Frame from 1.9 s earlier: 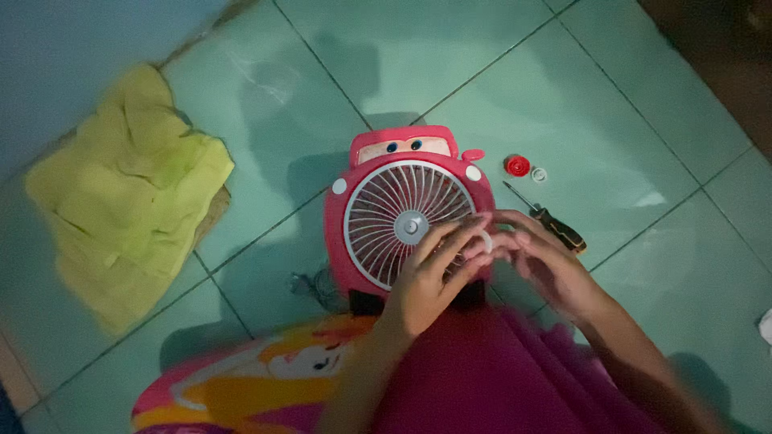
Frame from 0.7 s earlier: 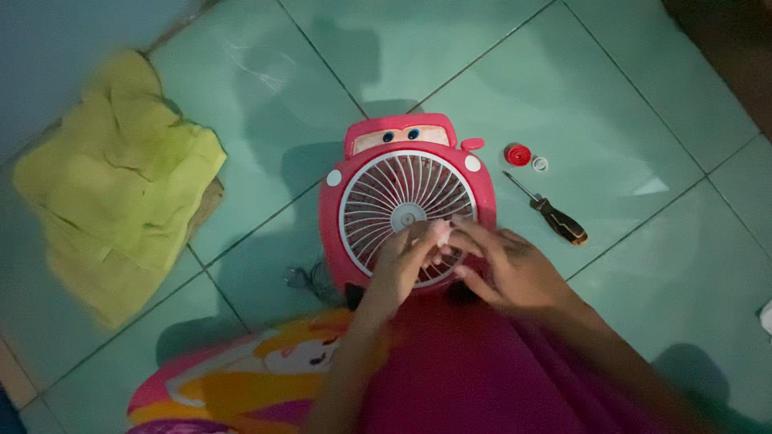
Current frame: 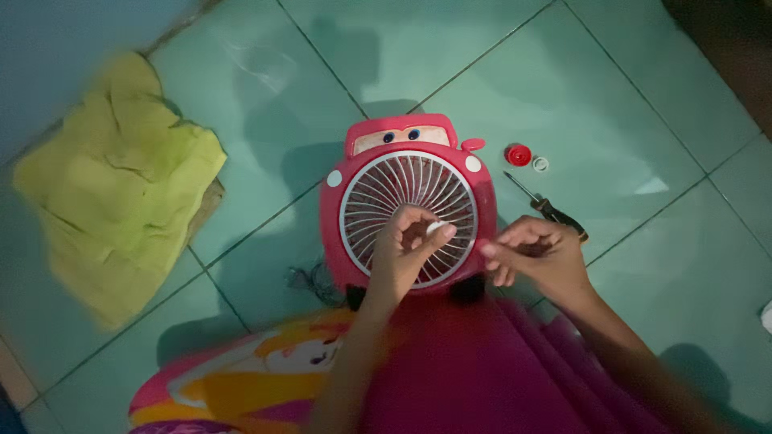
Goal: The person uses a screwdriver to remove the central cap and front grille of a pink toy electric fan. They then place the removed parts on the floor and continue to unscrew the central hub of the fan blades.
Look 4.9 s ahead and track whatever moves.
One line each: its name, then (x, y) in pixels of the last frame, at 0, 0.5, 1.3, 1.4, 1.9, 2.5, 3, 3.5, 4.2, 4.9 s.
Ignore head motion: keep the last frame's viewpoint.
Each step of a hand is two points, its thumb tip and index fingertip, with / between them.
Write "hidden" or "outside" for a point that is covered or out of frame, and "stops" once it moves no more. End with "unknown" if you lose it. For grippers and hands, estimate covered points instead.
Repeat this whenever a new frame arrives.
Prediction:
white plastic ring nut: (437, 228) (448, 237) (478, 234) (484, 237) (499, 229) (565, 180) (563, 148) (566, 137) hidden hidden
left hand: (450, 230)/(438, 227) (454, 240)/(449, 214) (458, 243)/(465, 211) (460, 240)/(470, 213) (478, 241)/(491, 211) (449, 221)/(458, 206) (451, 213)/(450, 189) (449, 223)/(437, 237) (466, 230)/(452, 243) (569, 143)/(530, 154)
right hand: (490, 250)/(489, 244) (466, 249)/(461, 235) (469, 265)/(466, 224) (471, 265)/(470, 224) (496, 250)/(493, 226) (577, 186)/(563, 187) (569, 172)/(570, 157) (569, 142)/(577, 141) (559, 165)/(565, 169) (564, 172)/(570, 176)

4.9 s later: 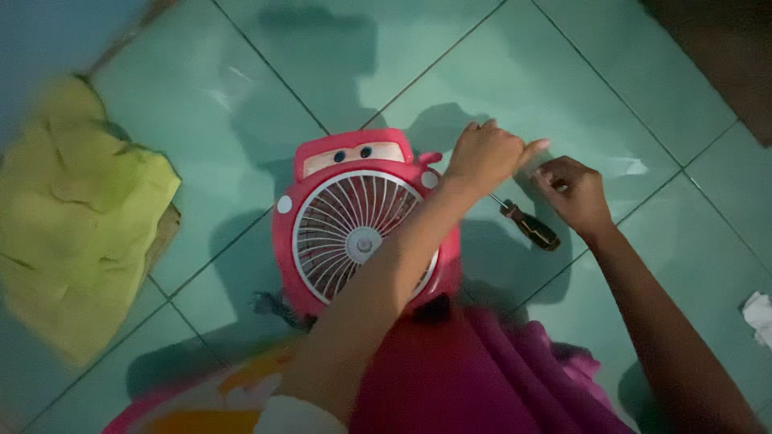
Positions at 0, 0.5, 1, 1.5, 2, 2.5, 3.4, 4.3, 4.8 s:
white plastic ring nut: hidden hidden (529, 176) (514, 179) (511, 181) (501, 165) (501, 165) (505, 150) (506, 144)
left hand: (538, 148)/(500, 160) (500, 166)/(502, 161) (499, 161)/(503, 141) (455, 190)/(451, 175) (460, 192)/(452, 178) (459, 189)/(448, 177) (467, 168)/(461, 156) (485, 154)/(487, 148) (488, 156)/(494, 140)
right hand: (537, 176)/(544, 179) (556, 175)/(551, 188) (518, 191)/(532, 161) (509, 190)/(512, 163) (521, 186)/(523, 157) (526, 176)/(533, 166) (548, 145)/(541, 144) (497, 145)/(500, 130) (504, 155)/(511, 144)

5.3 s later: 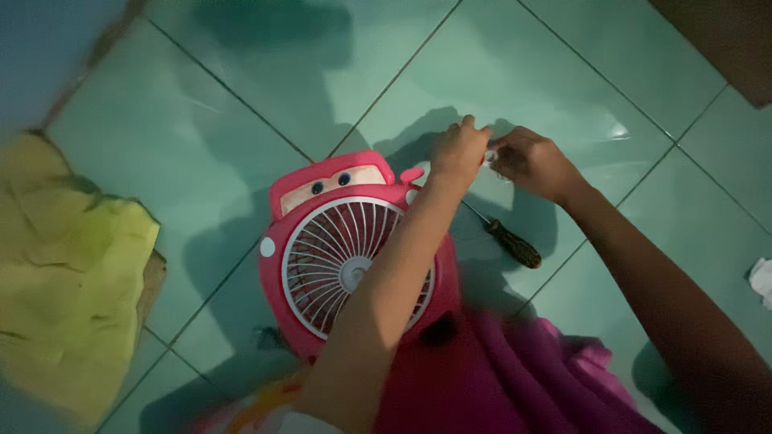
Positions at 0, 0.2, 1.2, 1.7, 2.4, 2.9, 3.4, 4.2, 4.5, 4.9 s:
left hand: (475, 146)/(479, 139) (474, 147)/(481, 136) (470, 151)/(475, 139) (468, 159)/(473, 141) (477, 153)/(491, 136) (477, 151)/(485, 136) (481, 151)/(485, 134) (346, 219)/(335, 211) (309, 270)/(296, 263) (297, 294)/(300, 315)
right hand: (495, 168)/(495, 148) (490, 175)/(494, 151) (503, 183)/(511, 162) (501, 183)/(512, 155) (494, 177)/(504, 144) (495, 180)/(498, 145) (494, 180)/(499, 142) (491, 194)/(498, 148) (450, 227)/(458, 246) (423, 255)/(421, 235)

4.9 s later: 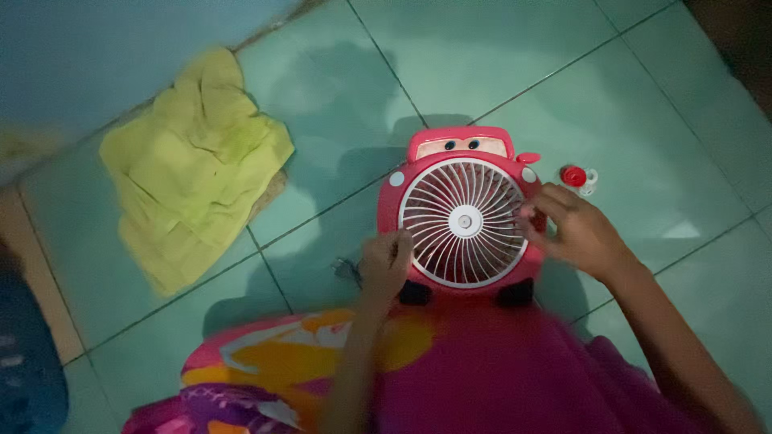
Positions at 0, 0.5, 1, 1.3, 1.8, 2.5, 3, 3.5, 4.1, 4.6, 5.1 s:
round white fan grille: (464, 222) (461, 226) (470, 230) (590, 156) (714, 193) (607, 163) (598, 157) stops
left hand: (407, 232)/(399, 253) (392, 231)/(393, 231) (360, 213)/(359, 189) (354, 208)/(372, 197) (373, 204)/(369, 222) (432, 197)/(406, 164) (430, 199)/(408, 163) (430, 198)/(408, 163) (428, 197)/(405, 160) (432, 198)/(407, 163) (412, 200)/(401, 168)
right hand: (526, 232)/(530, 214) (527, 228)/(517, 215) (535, 257)/(528, 242) (637, 220)/(643, 215) (700, 248)/(703, 254) (621, 210)/(630, 206) (613, 203)/(620, 199) (605, 203)/(617, 199) (576, 207)/(616, 168) (561, 196)/(580, 155) (528, 203)/(546, 156)

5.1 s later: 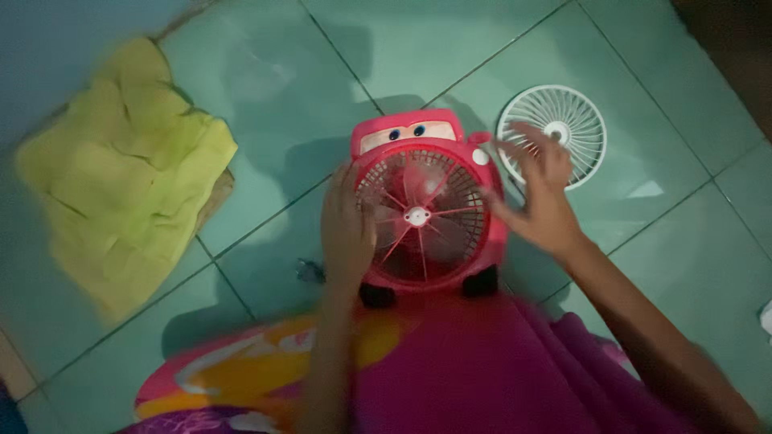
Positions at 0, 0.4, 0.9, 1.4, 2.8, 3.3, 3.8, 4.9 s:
round white fan grille: (552, 136) (552, 136) (552, 136) (552, 136) (552, 136) (552, 136) (552, 136) (580, 124)
black and yellow screwdriver: (553, 226) (551, 224) (540, 233) (558, 236) (581, 171) (619, 240) (635, 229) (635, 229)
left hand: (368, 201)/(353, 167) (359, 206)/(344, 174) (357, 207)/(328, 188) (360, 206)/(342, 184) (357, 204)/(344, 182) (455, 199)/(446, 174) (531, 229)/(525, 220) (519, 225)/(513, 215)
right hand: (486, 195)/(500, 145) (539, 238)/(562, 211) (548, 264)/(558, 236) (568, 241)/(574, 229) (605, 177)/(617, 169) (603, 259)/(620, 252) (582, 204)/(595, 171) (601, 172)/(611, 164)

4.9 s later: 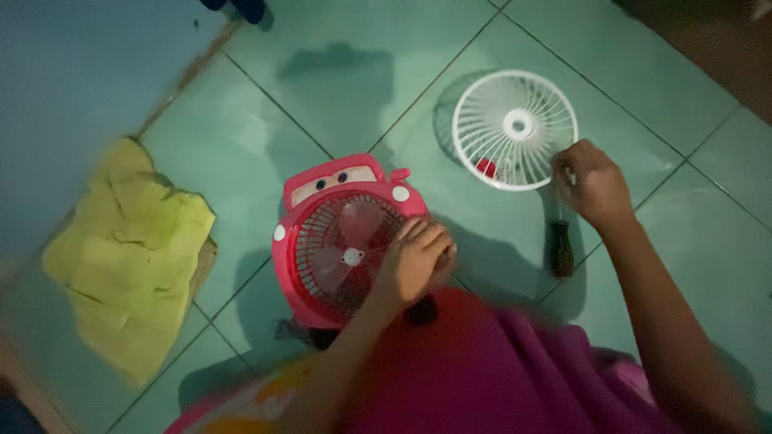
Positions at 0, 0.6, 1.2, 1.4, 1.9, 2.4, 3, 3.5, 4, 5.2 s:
round white fan grille: (516, 129) (595, 123) (550, 127) (535, 142) (523, 156) (527, 146) stops
red round cap: (485, 169) hidden hidden hidden (474, 203) (476, 195) (474, 197) (477, 195) (478, 193) (473, 189)
small white spring: hidden hidden (516, 198) (516, 198) (516, 198) (510, 202) (505, 205) (507, 204) (508, 202) (500, 207)
left hand: (456, 251)/(449, 243) (501, 203)/(515, 161) (495, 195)/(510, 178) (483, 201)/(504, 184) (463, 207)/(461, 187) (469, 212)/(460, 184) (467, 204)/(462, 182) (477, 208)/(464, 182) (469, 202)/(467, 178) (453, 217)/(443, 181)
right hand: (558, 171)/(564, 161) (606, 170)/(617, 165) (575, 172)/(578, 160) (563, 187)/(565, 174) (554, 203)/(553, 184) (499, 218)/(505, 198) (486, 214)/(498, 199) (487, 217)/(501, 197) (499, 217)/(509, 199) (500, 220)/(508, 200)

